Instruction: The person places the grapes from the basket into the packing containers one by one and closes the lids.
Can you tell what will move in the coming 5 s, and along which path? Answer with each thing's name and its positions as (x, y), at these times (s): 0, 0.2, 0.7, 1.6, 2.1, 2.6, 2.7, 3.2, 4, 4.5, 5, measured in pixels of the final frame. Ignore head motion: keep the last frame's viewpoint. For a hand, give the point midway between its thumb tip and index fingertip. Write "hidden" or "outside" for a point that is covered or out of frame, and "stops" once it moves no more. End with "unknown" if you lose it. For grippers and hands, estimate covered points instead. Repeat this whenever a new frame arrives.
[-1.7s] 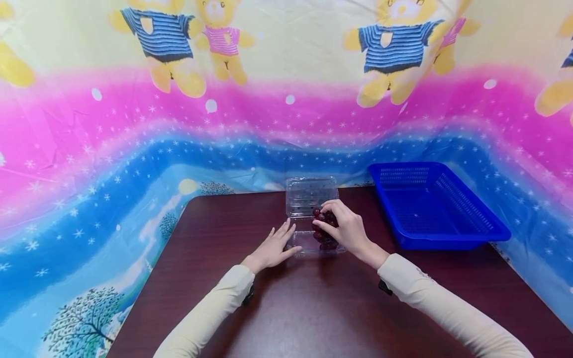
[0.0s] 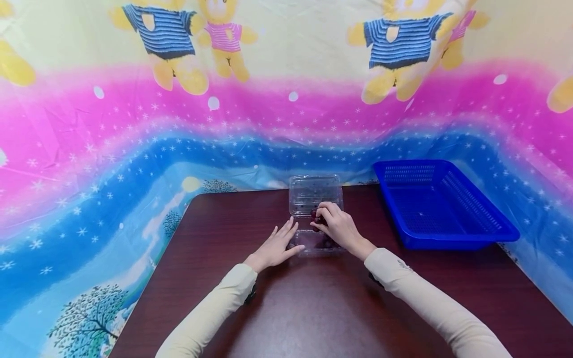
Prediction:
right hand: (318, 220) (316, 222) (311, 228) (304, 240) stops

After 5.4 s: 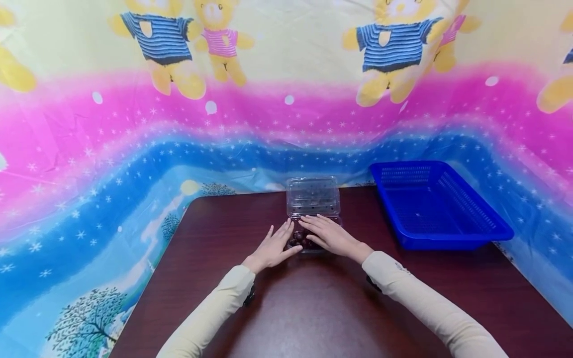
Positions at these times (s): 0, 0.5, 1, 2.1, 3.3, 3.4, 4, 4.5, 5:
right hand: (307, 231) (320, 221) (332, 212) (344, 209) (345, 204) (345, 204) (344, 200) (345, 198) (346, 196)

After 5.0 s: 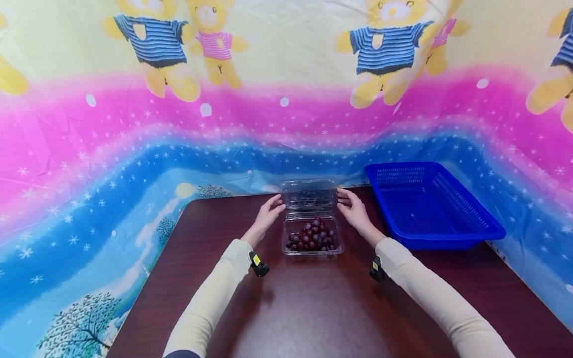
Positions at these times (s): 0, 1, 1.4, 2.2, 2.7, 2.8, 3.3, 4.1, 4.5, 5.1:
left hand: (285, 201) (283, 200) (282, 200) (282, 200) (283, 202) (283, 203) (283, 208) (283, 211) stops
right hand: (342, 197) (345, 190) (346, 192) (342, 196) (343, 199) (343, 200) (344, 204) (344, 208) (344, 210) (344, 213)

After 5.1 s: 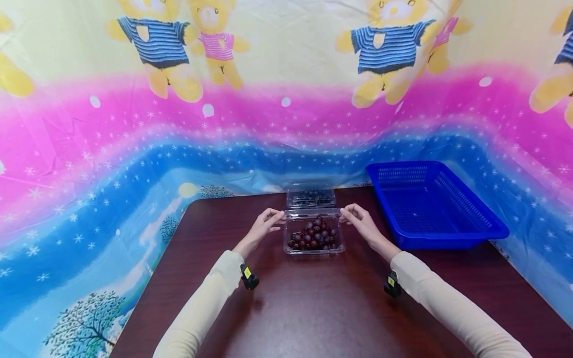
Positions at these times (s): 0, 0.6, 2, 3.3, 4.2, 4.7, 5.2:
left hand: (285, 214) (285, 218) (286, 225) (285, 227) (286, 230) stops
right hand: (346, 212) (347, 216) (347, 222) (349, 222) (349, 227) (348, 229) (348, 233)

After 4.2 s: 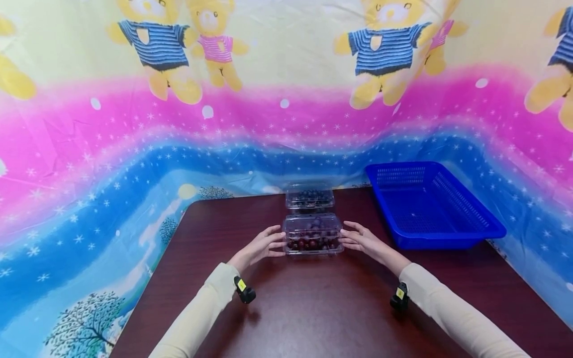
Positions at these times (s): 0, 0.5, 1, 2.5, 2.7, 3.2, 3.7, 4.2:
right hand: (348, 227) (347, 229) (346, 233) (345, 238) stops

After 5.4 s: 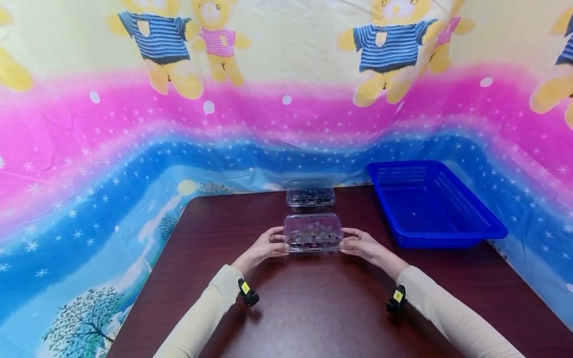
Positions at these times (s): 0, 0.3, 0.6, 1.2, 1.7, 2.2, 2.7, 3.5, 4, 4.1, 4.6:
left hand: (288, 238) (289, 237) (289, 237) (289, 234) (290, 233) (294, 235) (297, 237) (299, 236) (300, 233) unknown
right hand: (346, 237) (346, 237) (346, 237) (348, 233) (346, 229) (338, 234) stops

